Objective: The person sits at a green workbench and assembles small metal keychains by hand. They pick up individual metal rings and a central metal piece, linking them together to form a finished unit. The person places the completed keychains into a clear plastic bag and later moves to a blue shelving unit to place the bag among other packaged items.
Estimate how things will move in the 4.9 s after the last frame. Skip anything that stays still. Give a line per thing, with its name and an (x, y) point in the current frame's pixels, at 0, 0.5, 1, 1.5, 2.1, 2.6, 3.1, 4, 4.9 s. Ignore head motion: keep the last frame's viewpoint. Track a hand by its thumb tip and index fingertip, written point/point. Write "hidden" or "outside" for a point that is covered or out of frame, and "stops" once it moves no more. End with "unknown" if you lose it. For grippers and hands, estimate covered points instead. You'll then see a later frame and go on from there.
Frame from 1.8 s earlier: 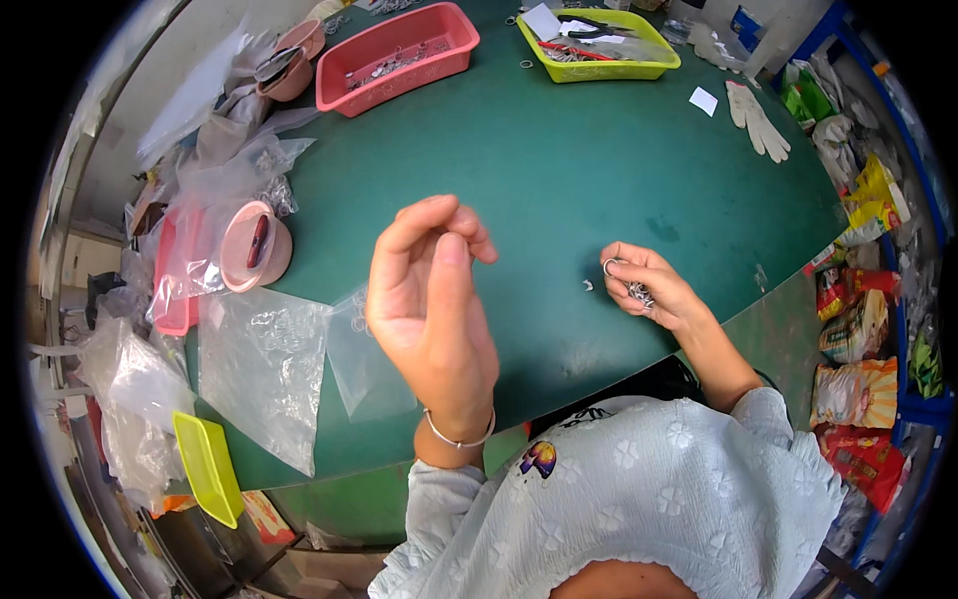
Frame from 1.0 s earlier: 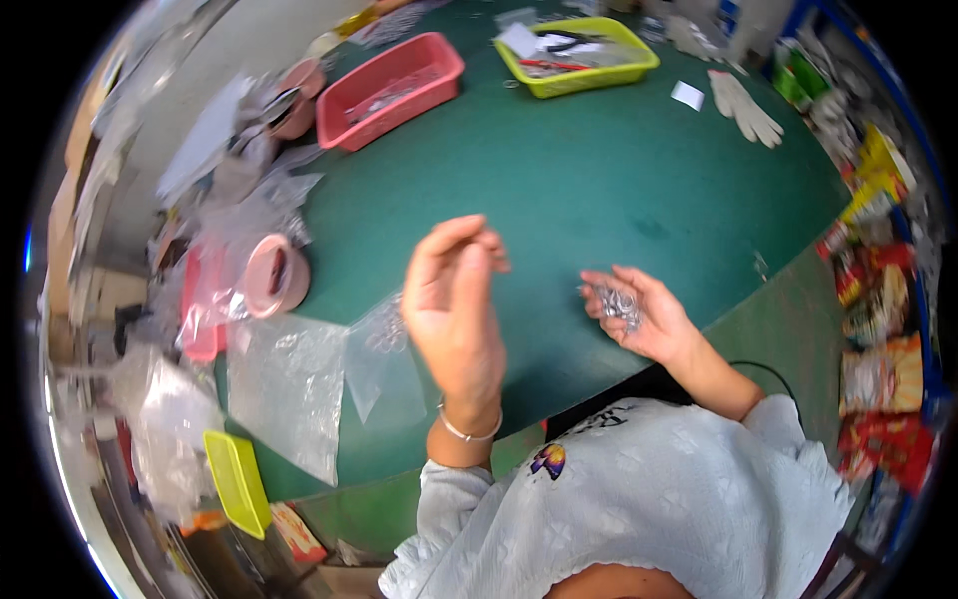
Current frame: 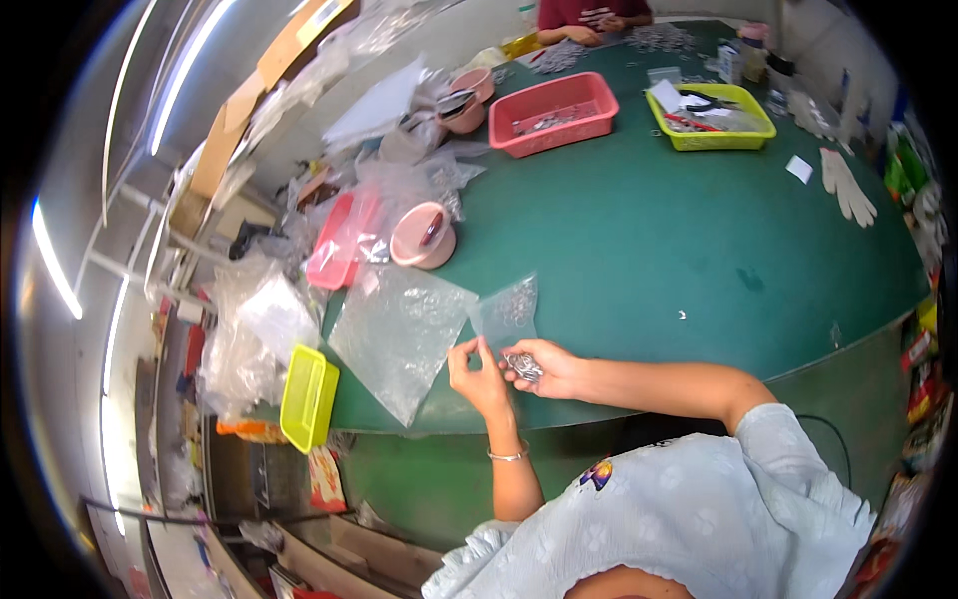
handful of small metal keychain parts: (524, 365) (524, 329) hidden hidden hidden hidden hidden hidden hidden
small clear plastic bag of metal parts: (506, 314) (520, 325) stops
small curved metal piece: (683, 314) (683, 314) (681, 305) (690, 265) hidden hidden hidden hidden hidden
silver metal ring: (654, 132) (654, 132) (654, 132) (654, 132) (654, 132) (652, 161) (648, 193) (657, 345) (755, 359)
left hand: (481, 339)/(478, 343) (514, 358)/(502, 350) (530, 397)/(499, 390) (540, 397)/(514, 389) (536, 402)/(513, 394) (536, 406)/(513, 399) (537, 401)/(520, 391) (624, 362)/(617, 336) (737, 366)/(734, 373)
right hand: (509, 344)/(502, 351) (586, 358)/(573, 348) (687, 310)/(685, 306) (695, 267)/(692, 262) (673, 154)/(668, 147) (644, 150)/(647, 150) (655, 192)/(651, 187) (675, 336)/(664, 328) (748, 365)/(737, 364)

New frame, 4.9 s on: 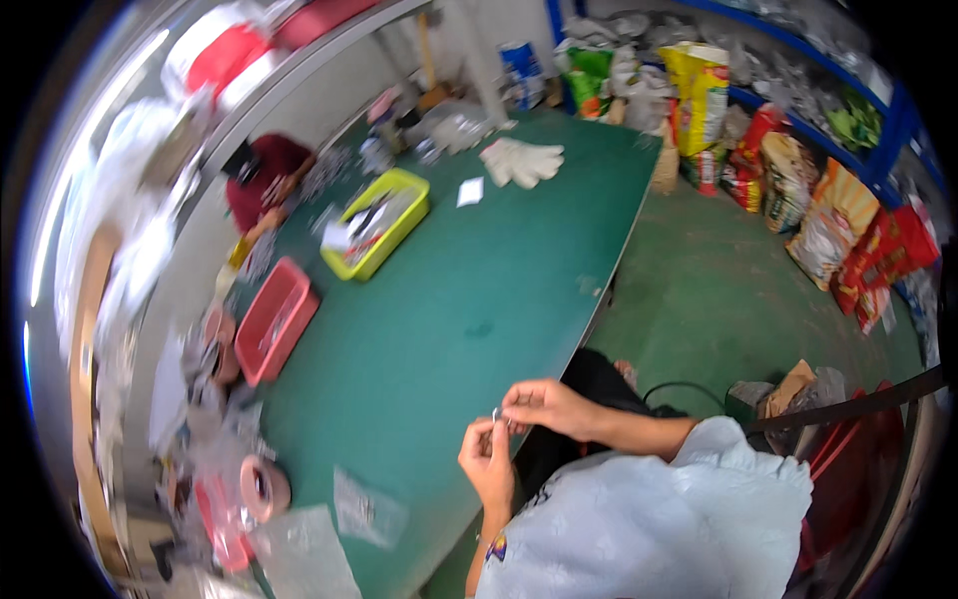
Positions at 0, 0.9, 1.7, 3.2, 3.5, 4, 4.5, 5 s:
silver metal ring: (497, 413) (713, 139) (818, 106) hidden hidden hidden hidden hidden
left hand: (499, 423)/(504, 427) (700, 158)/(701, 151) (808, 120)/(809, 119) unknown
right hand: (508, 412)/(503, 417) (708, 157)/(701, 163) (815, 121)/(813, 126) unknown

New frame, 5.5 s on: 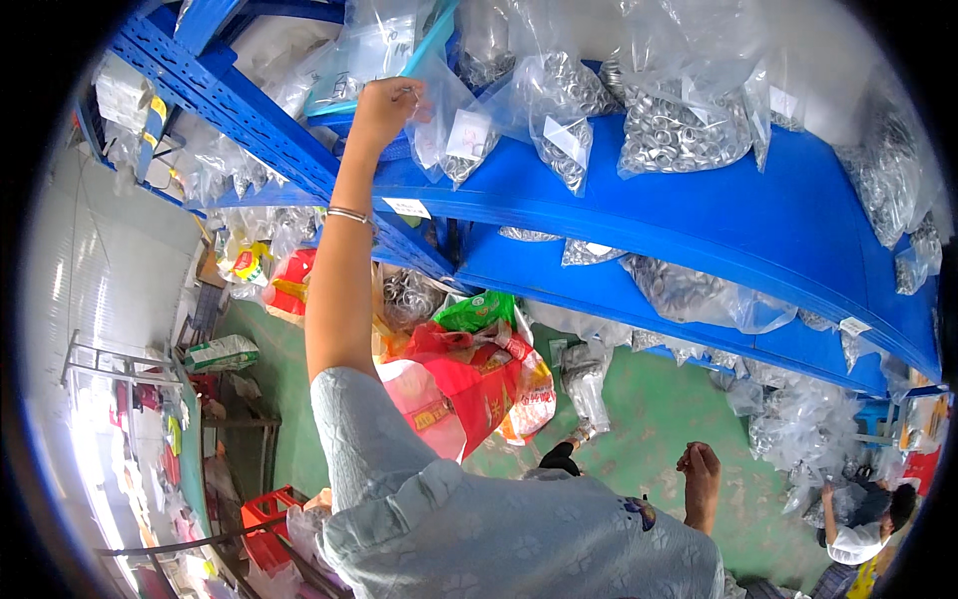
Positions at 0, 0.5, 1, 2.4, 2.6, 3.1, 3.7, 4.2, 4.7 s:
left hand: (414, 98)/(422, 90) (424, 95)/(436, 93) (423, 96)/(438, 94) (447, 78)/(449, 78) (445, 82)/(449, 83) (443, 127)/(446, 130) (462, 139)/(459, 139) (473, 137)/(467, 140) (437, 97)/(438, 86)

